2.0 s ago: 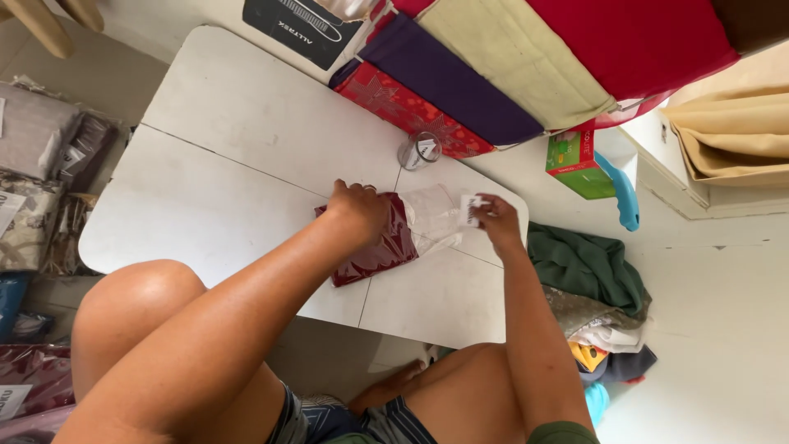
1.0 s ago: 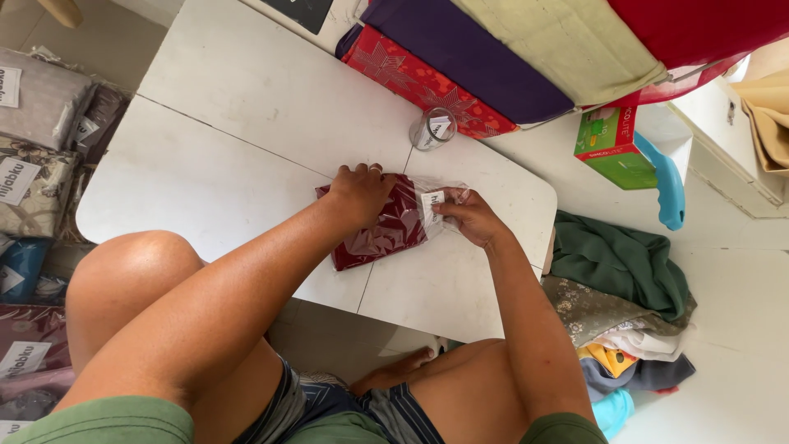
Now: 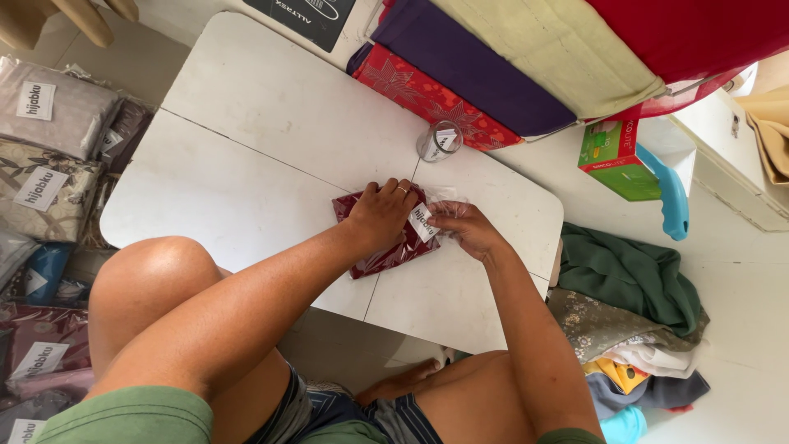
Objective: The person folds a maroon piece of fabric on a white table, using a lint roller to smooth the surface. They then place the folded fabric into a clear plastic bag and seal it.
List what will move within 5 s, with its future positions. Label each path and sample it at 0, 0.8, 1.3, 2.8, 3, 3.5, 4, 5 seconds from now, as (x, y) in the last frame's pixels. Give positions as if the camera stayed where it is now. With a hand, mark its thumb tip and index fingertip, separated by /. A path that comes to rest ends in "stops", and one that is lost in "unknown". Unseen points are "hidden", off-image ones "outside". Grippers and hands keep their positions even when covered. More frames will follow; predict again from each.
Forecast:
clear plastic bag with maroon fabric: (399, 234) (398, 233) (394, 234) (400, 233) (404, 241) (476, 204) (457, 234) (468, 255)
white hijabku label card: (423, 222) (410, 229) (407, 232) (409, 237) (416, 244) (475, 238) (457, 261) (474, 279)
left hand: (399, 238)/(408, 200) (401, 238)/(407, 199) (403, 237)/(408, 200) (413, 219)/(401, 175) (427, 226)/(408, 205) (476, 219)/(480, 185) (445, 235)/(443, 217) (465, 227)/(461, 225)
right hand: (429, 222)/(429, 211) (421, 232)/(418, 212) (417, 231)/(416, 213) (459, 225)/(457, 200) (471, 216)/(472, 200) (490, 232)/(503, 201) (472, 257)/(482, 231) (491, 272)/(496, 264)

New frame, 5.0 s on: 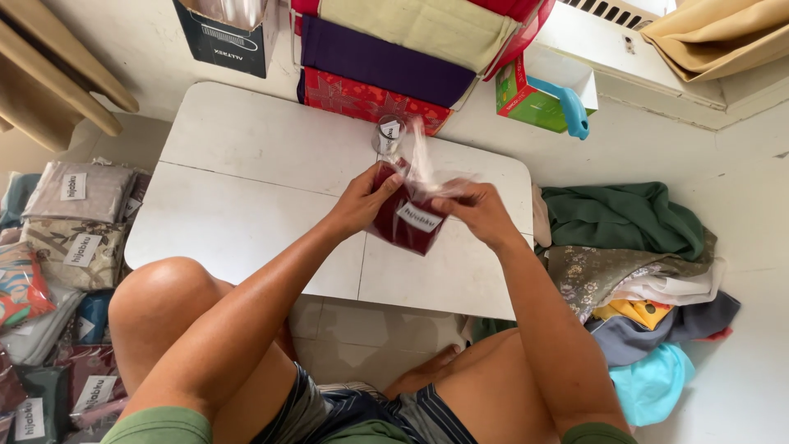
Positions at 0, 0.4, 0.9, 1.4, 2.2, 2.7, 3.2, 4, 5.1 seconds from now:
white hijabku label card: (419, 217) (415, 218) (416, 216) (420, 209) (407, 214) stops
left hand: (400, 176)/(402, 180) (409, 173)/(403, 185) (408, 176)/(402, 180) (413, 189)/(409, 176) (393, 193)/(395, 180) (384, 161)/(388, 158) (377, 156)/(379, 143) (383, 183)/(381, 146) (384, 199)/(388, 179)
right hand: (430, 206)/(432, 199) (429, 191)/(424, 193) (421, 203)/(426, 189) (434, 200)/(434, 185) (433, 191)/(428, 187) (443, 191)/(438, 183) (444, 192)/(440, 185) (461, 181)/(456, 174) (424, 197)/(428, 176)

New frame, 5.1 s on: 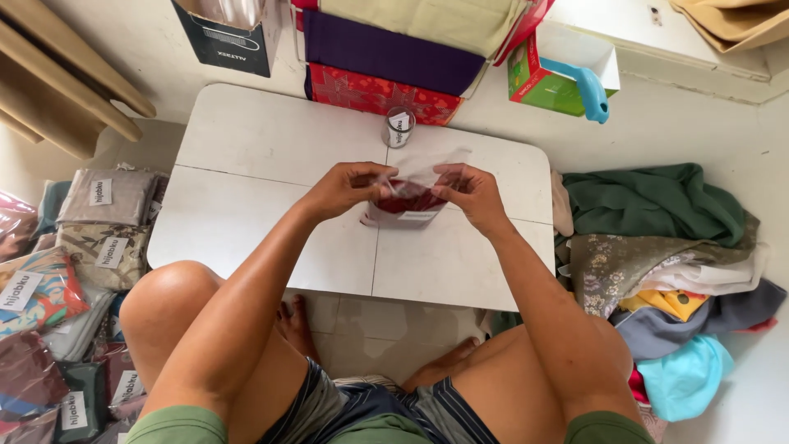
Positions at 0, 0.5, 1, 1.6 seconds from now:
clear plastic bag with maroon fabric: (409, 197) (409, 198) (408, 202) (407, 214)
white hijabku label card: (417, 216) (416, 216) (416, 224) (415, 232)
left hand: (391, 196)/(395, 175) (391, 180)/(395, 175) (388, 175)/(389, 197) (371, 186)/(385, 170)
right hand: (433, 192)/(437, 169) (438, 191)/(439, 185) (447, 184)/(438, 187) (445, 194)/(437, 192)

